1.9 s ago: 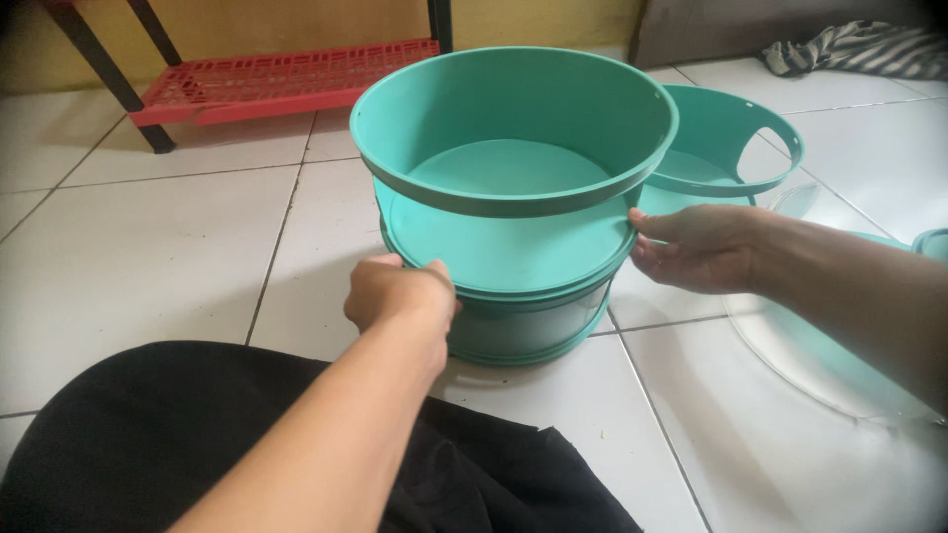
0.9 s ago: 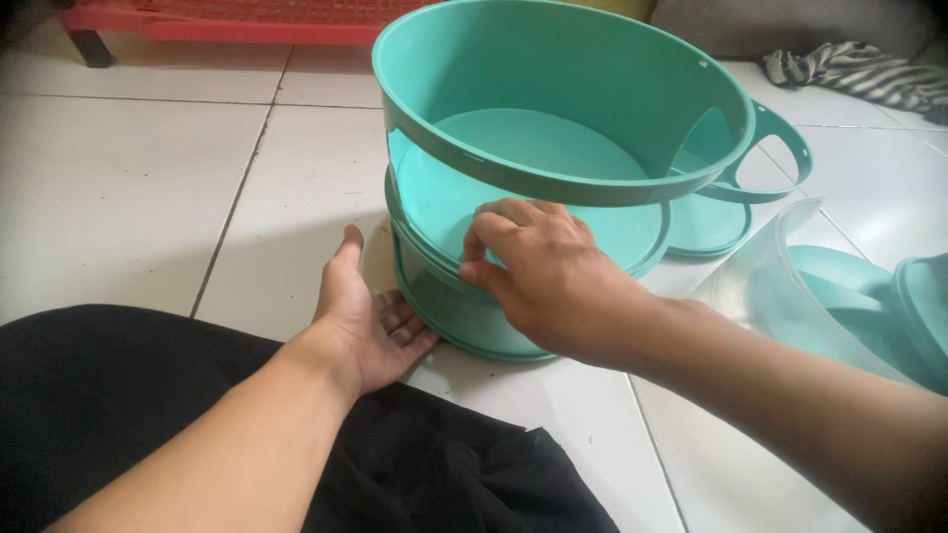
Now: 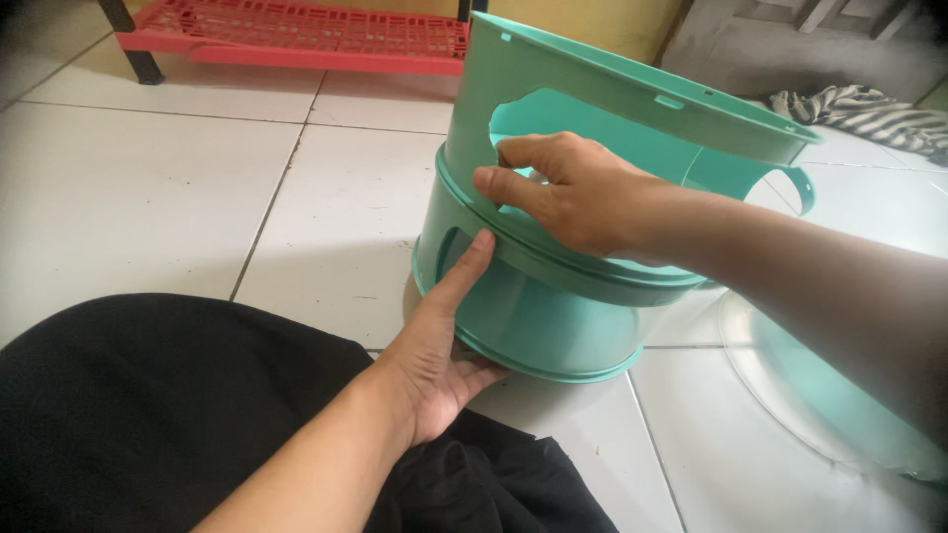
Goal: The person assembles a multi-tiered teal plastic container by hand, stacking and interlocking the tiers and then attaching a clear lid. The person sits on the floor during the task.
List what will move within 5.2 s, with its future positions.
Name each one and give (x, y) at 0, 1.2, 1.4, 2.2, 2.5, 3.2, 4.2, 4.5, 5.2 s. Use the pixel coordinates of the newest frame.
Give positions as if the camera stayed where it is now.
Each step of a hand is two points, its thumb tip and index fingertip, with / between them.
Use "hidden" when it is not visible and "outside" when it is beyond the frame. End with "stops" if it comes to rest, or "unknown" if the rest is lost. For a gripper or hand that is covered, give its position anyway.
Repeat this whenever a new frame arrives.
teal plastic container tier: (600, 155) (583, 179) (585, 175) (598, 190) (594, 186) (561, 170) (531, 172) (537, 170) (551, 168)
teal container tier with clear door: (530, 303) (525, 341) (522, 346) (529, 348) (526, 342) (532, 321) (531, 342) (537, 343) (542, 343)
left hand: (480, 235)/(482, 278) (460, 253)/(434, 263) (457, 257)/(435, 263) (434, 278)/(438, 277) (465, 270)/(482, 263) (432, 208)/(413, 217) (680, 246)/(638, 250) (679, 243)/(643, 260) (655, 349)/(639, 258)
right hand: (471, 176)/(489, 193) (463, 247)/(476, 248) (466, 251)/(484, 255) (465, 261)/(476, 262) (494, 268)/(504, 263) (665, 257)/(663, 264) (668, 294)/(633, 298) (673, 289)/(640, 295) (672, 284)/(643, 289)

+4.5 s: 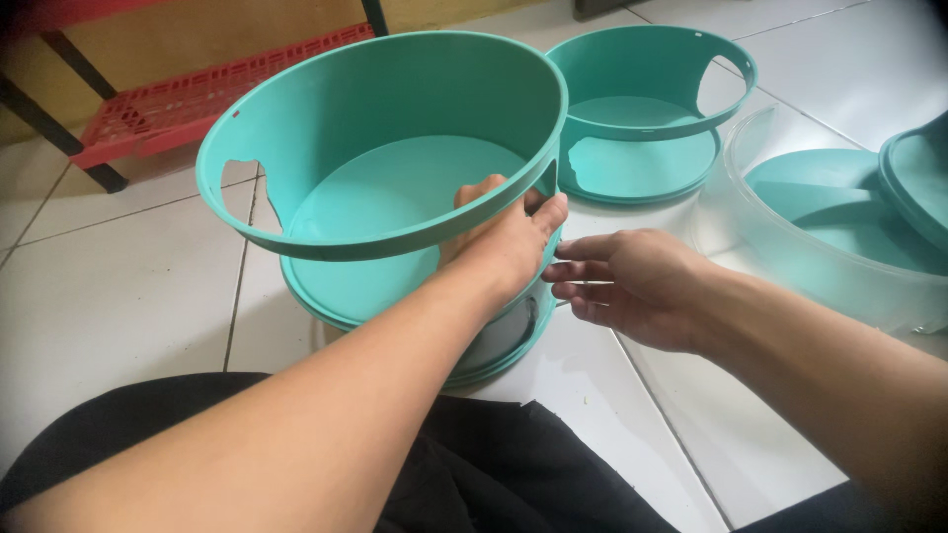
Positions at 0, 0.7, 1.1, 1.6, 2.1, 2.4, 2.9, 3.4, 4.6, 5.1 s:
teal plastic container tier: (400, 178) (403, 174) (405, 177) (410, 176) (407, 172) (409, 171) (410, 168) (406, 176) (407, 157) (420, 153)
teal container tier with clear door: (459, 343) (455, 345) (453, 342) (457, 330) (457, 327) (455, 325) (452, 323) (448, 328) (441, 307) (455, 302)
left hand: (561, 200)/(541, 227) (551, 322)/(529, 229) (537, 315)/(532, 247) (504, 303)/(496, 291) (488, 295)/(487, 288) (487, 295)/(486, 287) (487, 291)/(483, 284) (468, 279)/(462, 275) (326, 263)/(329, 255) (384, 266)/(373, 277)
right hand: (580, 245)/(554, 260) (572, 243)/(550, 256) (559, 241)/(550, 252) (575, 227)/(564, 236) (573, 222)/(558, 235) (572, 223)/(559, 235) (572, 211)/(558, 221) (559, 241)/(546, 252) (521, 231)/(532, 221) (521, 232)/(558, 186)

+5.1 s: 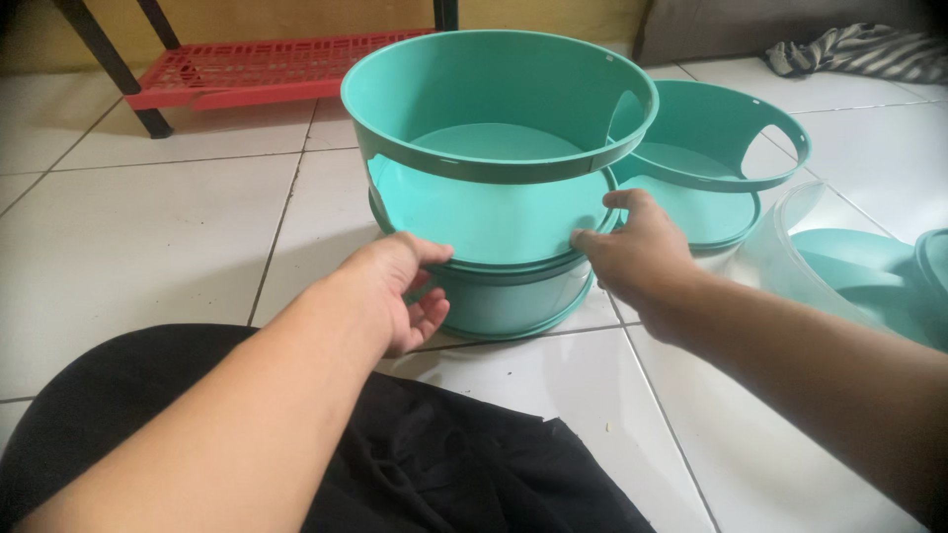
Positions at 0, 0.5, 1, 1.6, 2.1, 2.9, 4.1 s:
teal plastic container tier: (498, 151) (501, 152) (507, 145) (500, 146) (494, 140) (489, 126) (486, 121)
teal container tier with clear door: (501, 296) (492, 298) (497, 289) (490, 290) (483, 283) (478, 266) (476, 270)
left hand: (442, 248)/(426, 258) (413, 231)/(411, 237) (396, 242)/(396, 266) (391, 238)/(398, 307) (393, 224)/(407, 262) (380, 206)/(409, 240) (396, 216)/(419, 235)
right hand: (578, 241)/(615, 206) (576, 243)/(596, 242) (599, 218)/(626, 194) (430, 257)/(451, 239) (438, 237)/(461, 225) (378, 162)/(408, 154) (392, 180)/(413, 145)

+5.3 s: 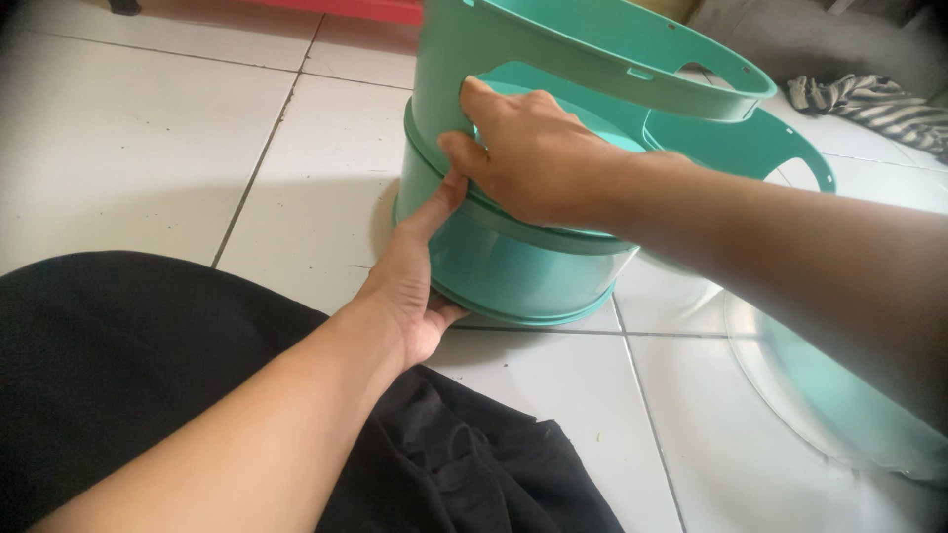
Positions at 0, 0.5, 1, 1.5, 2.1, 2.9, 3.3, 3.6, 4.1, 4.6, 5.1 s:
teal plastic container tier: (563, 96) (567, 98) (565, 95) (555, 93) (555, 86) (547, 97) (538, 104) (531, 109) (522, 120) (521, 123) (519, 128)
teal container tier with clear door: (515, 259) (514, 263) (508, 260) (506, 264) (501, 260) (508, 268) (507, 268) (500, 273) (486, 284) (507, 280) (497, 280)
left hand: (451, 167)/(450, 205) (447, 161)/(459, 186) (438, 154)/(457, 184) (422, 151)/(440, 191) (474, 177)/(445, 200) (444, 179)/(437, 201) (438, 180)/(379, 236) (433, 178)/(392, 229) (403, 196)/(395, 202) (540, 280)/(539, 229) (533, 275)/(540, 253)
right hand: (447, 145)/(464, 115) (490, 211)/(496, 190) (498, 204)/(497, 190) (555, 244)/(560, 212) (539, 241)/(540, 202) (560, 242)/(561, 212) (594, 220)/(611, 191) (624, 211)/(612, 225) (605, 246)/(587, 251) (619, 269)/(604, 266) (607, 242)/(603, 235)

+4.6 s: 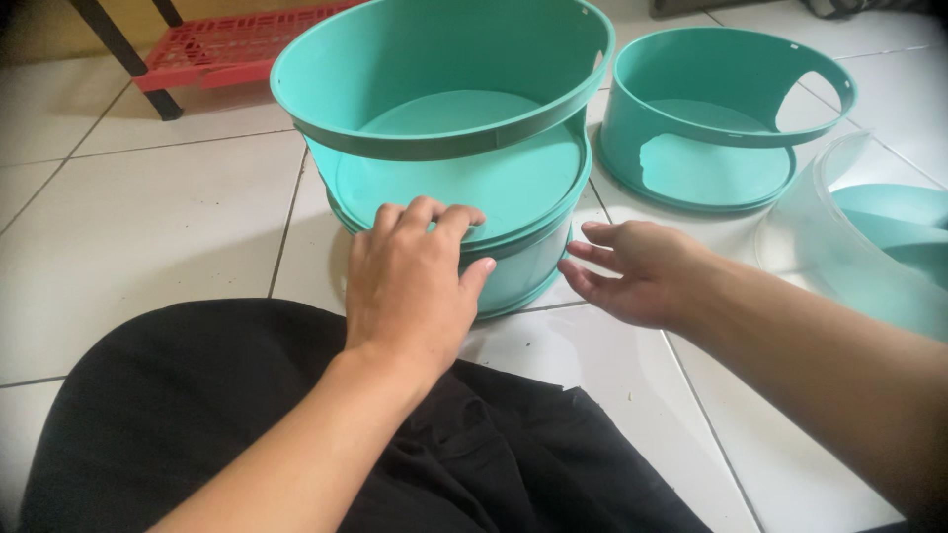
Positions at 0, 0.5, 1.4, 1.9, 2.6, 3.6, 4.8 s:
teal container tier with clear door: (474, 269) (471, 271) (469, 276) (468, 281) (467, 282) (459, 288) (469, 290)
left hand: (487, 265)/(478, 217) (482, 261)/(484, 240) (425, 254)/(399, 253) (420, 242)/(422, 253) (419, 247)/(422, 255) (385, 242)/(373, 243) (356, 215)/(357, 208)
right hand: (593, 234)/(584, 234) (583, 209)/(584, 202) (586, 206)/(595, 206) (569, 210)/(563, 220) (570, 217)/(561, 227) (564, 229)/(556, 248) (601, 203)/(589, 209)

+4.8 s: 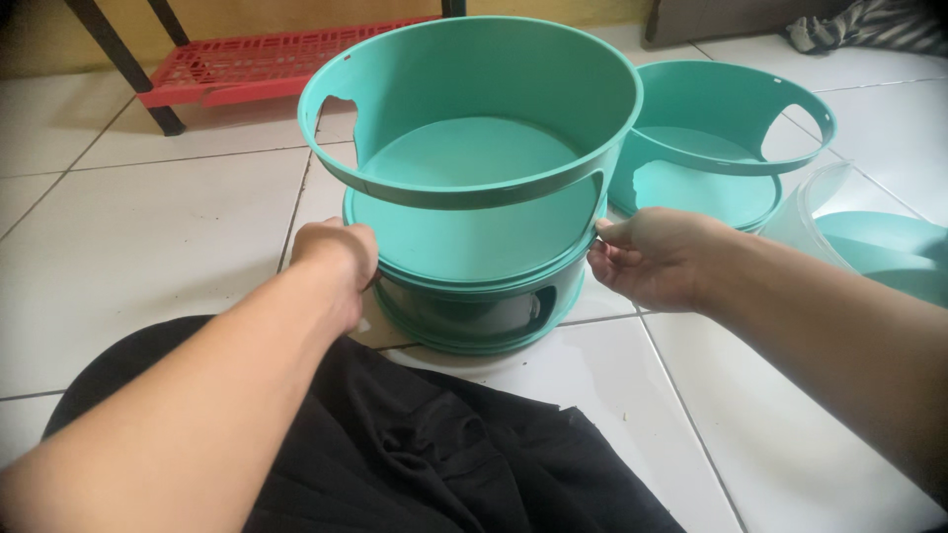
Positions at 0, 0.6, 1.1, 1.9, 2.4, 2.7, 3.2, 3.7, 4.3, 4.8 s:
teal plastic container tier: (471, 154) (472, 154) (491, 142) (481, 112) (485, 113) (499, 125) (500, 148) stops
teal container tier with clear door: (474, 311) (476, 312) (494, 295) (486, 270) (491, 269) (491, 277) (489, 299) stops
left hand: (363, 237)/(363, 229) (355, 234)/(360, 234) (418, 244)/(419, 250) (419, 256)/(378, 263) (418, 246)/(372, 230) (404, 237)/(388, 243) (402, 246)/(406, 236) (396, 242)/(408, 237) (402, 244)/(394, 235) (401, 237)/(396, 235)
right hand: (604, 227)/(592, 232) (617, 221)/(604, 233) (632, 215)/(617, 195) (490, 210)/(497, 185) (492, 210)/(503, 182) (507, 234)/(519, 210) (508, 278)/(520, 258) (502, 283)/(516, 263) (502, 290)/(505, 274) (525, 301)/(514, 274)

